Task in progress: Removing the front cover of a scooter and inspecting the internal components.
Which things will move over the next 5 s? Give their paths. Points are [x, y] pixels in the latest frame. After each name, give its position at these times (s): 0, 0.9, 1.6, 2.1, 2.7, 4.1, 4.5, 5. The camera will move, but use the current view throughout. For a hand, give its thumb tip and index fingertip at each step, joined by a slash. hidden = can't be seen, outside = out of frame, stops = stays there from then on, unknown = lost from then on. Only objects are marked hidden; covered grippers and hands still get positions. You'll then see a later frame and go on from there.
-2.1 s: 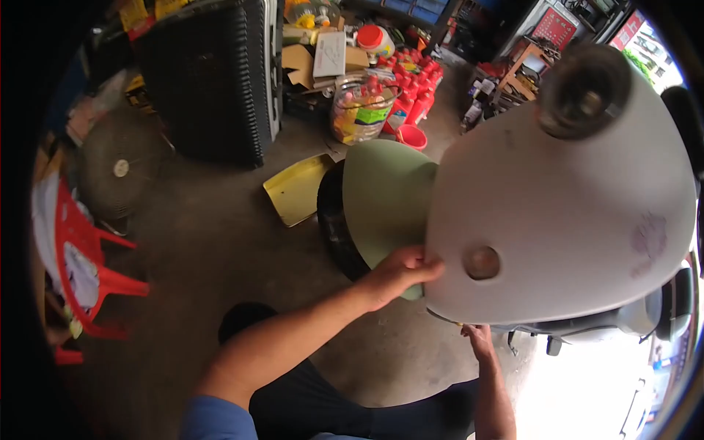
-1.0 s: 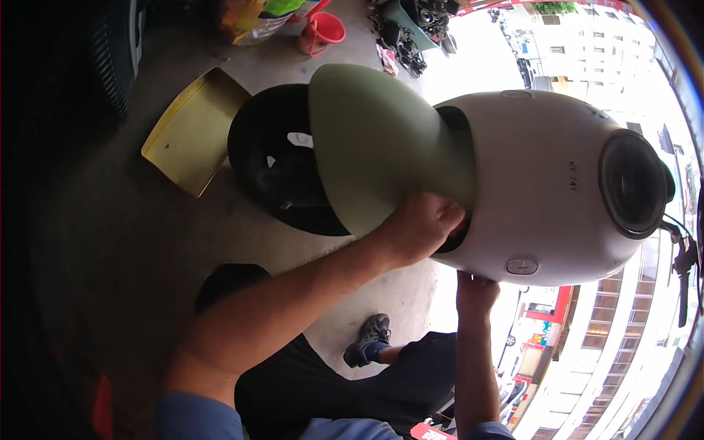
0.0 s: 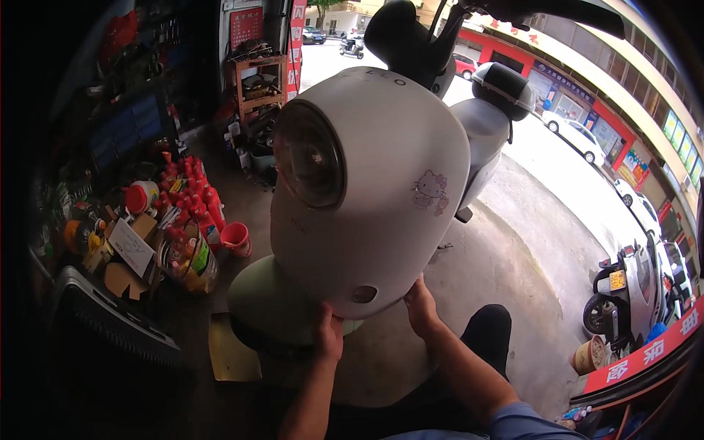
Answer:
white scooter front cover with headlight: [368, 198] [343, 196] [328, 197] [319, 197] [295, 199] hidden [166, 270] [312, 246]
left hand: [324, 303]/[328, 287] [309, 302]/[315, 286] [308, 302]/[314, 285] [303, 303]/[311, 286] [300, 302]/[310, 284] unknown
right hand: [419, 272]/[401, 272] [457, 206]/[442, 190] [478, 200]/[464, 186] [547, 195]/[530, 179] [460, 223]/[454, 217] [426, 312]/[423, 305] [411, 300]/[408, 286] [460, 235]/[452, 221]

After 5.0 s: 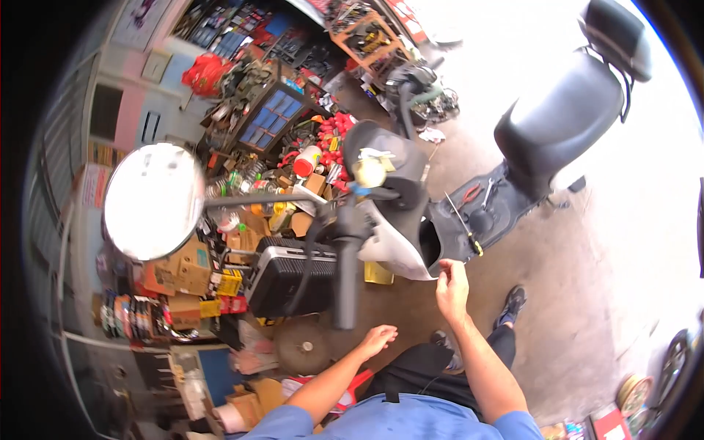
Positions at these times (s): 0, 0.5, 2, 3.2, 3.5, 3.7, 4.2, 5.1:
white scooter front cover with headlight: [391, 247] [412, 223] [441, 235] [441, 234] [442, 236] [434, 233] [438, 230] [433, 239]
left hand: [393, 330]/[395, 329] [360, 359]/[365, 359] [357, 296]/[362, 299] [416, 251]/[425, 258] [415, 248]/[429, 258] [409, 246]/[422, 254] [406, 242]/[413, 246] [402, 255]/[411, 258]
right hand: [443, 276]/[441, 266] [428, 252]/[428, 221] [654, 247]/[652, 237] [347, 236]/[351, 236] [355, 209]/[356, 210] [368, 177]/[381, 172] [435, 183]/[456, 182] [407, 170]/[428, 157]

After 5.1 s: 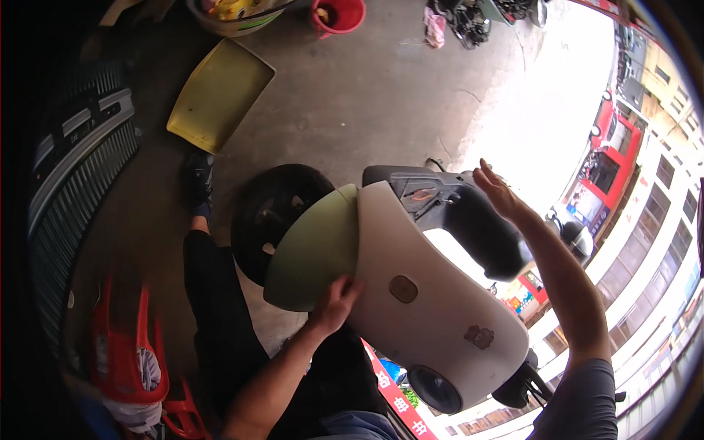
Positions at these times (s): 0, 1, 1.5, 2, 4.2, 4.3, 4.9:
white scooter front cover with headlight: [431, 308] [416, 316] [415, 317] [419, 319] [392, 351] [395, 354] [416, 375]
left hand: [360, 282]/[364, 285] [338, 277]/[345, 276] [336, 273]/[343, 273] [338, 278]/[348, 279] [306, 282]/[312, 266] [305, 282]/[312, 265] [337, 299]/[338, 288]
right hand: [474, 171]/[483, 161] [490, 227]/[499, 199] [500, 219]/[508, 195] [431, 223]/[440, 204] [328, 386]/[321, 379] [326, 383]/[318, 376] [404, 300]/[410, 281]

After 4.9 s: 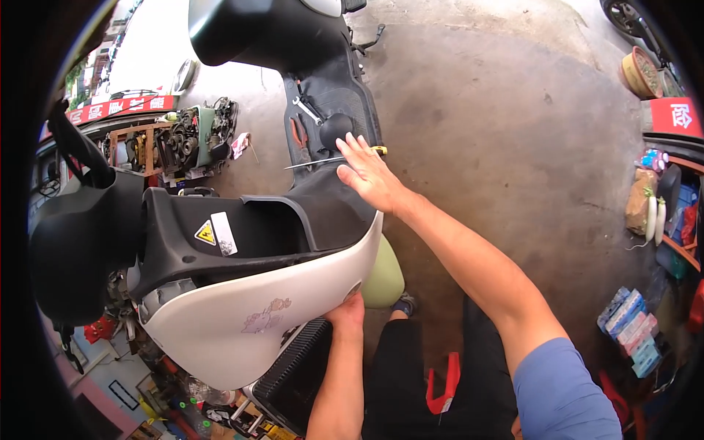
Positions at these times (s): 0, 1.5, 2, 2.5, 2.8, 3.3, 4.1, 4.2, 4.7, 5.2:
white scooter front cover with headlight: [259, 317] [293, 339] [314, 374] [277, 396] [298, 396] [304, 394] [303, 398] [305, 398] [318, 395] [321, 391]
black headlight cable with connector: hidden [299, 326] [299, 326] [299, 326] [299, 326] [315, 318] [328, 338] [329, 340] [337, 387] [337, 298]
left hand: [314, 283]/[327, 267] [337, 345]/[343, 328] [290, 375]/[295, 361] [223, 409]/[229, 406] [279, 432]/[267, 426] [291, 430]/[278, 425] [293, 432]/[280, 425] [295, 432]/[282, 425] [312, 434]/[296, 427] [320, 432]/[305, 426]
right hand: [341, 177]/[346, 144] [287, 376]/[295, 370] [290, 427]/[293, 421] [298, 421]/[302, 416] [313, 413]/[324, 407] [309, 299]/[317, 297] [326, 310]/[326, 320] [329, 316]/[328, 325] [334, 368]/[336, 377] [335, 294]/[335, 284]

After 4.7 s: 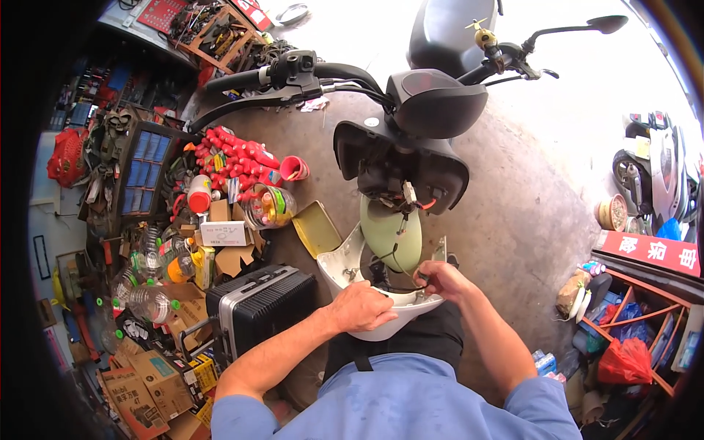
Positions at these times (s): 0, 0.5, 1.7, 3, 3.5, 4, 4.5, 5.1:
white scooter front cover with headlight: [385, 295] [383, 295] [383, 297] [372, 285] stops
black headlight cable with connector: [416, 284] [400, 242] [397, 263] [391, 261] [394, 255] [391, 258] stops
left hand: [393, 315]/[378, 309] [393, 319]/[378, 314] [393, 321]/[379, 315] [393, 248]/[386, 246] [399, 241]/[394, 241] [396, 238]/[392, 241] [393, 235]/[392, 241] [391, 235]/[390, 239]
right hand: [423, 268]/[420, 275] [402, 238]/[400, 233] [406, 253]/[403, 255] [402, 248]/[399, 251] [399, 247]/[398, 252] [399, 249]/[399, 255] [393, 251]/[393, 249] [389, 248]/[392, 250]

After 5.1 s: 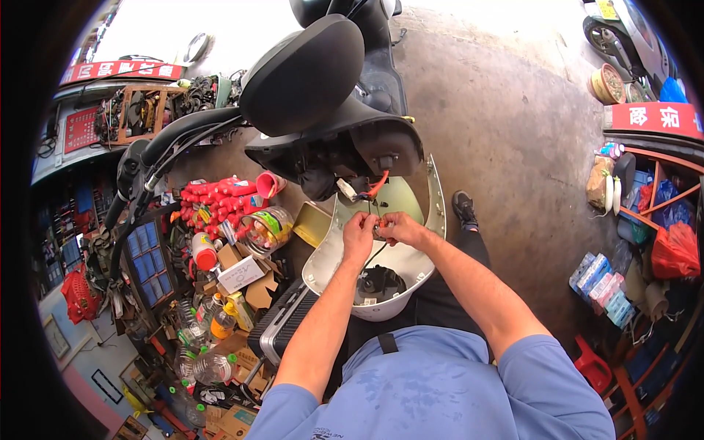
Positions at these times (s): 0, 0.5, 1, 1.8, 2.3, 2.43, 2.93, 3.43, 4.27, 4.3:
white scooter front cover with headlight: [372, 279] [372, 279] [374, 276] [366, 297] [376, 341] [388, 353] outside [311, 387] [293, 412] [291, 412]
left hand: [373, 217]/[375, 220] [361, 211]/[363, 216] [383, 312]/[374, 308] [352, 322]/[340, 319] [374, 374]/[359, 370] [385, 388]/[368, 383] outside outside [323, 429]/[319, 421] [323, 430]/[319, 422]
right hand: [378, 232]/[381, 231] [388, 243]/[390, 244] [392, 249]/[392, 245] [422, 238]/[431, 258] [436, 252]/[446, 276] [445, 255]/[449, 277] [447, 264]/[445, 262] [349, 298]/[342, 287] [261, 400]/[269, 398] [259, 400]/[267, 396]

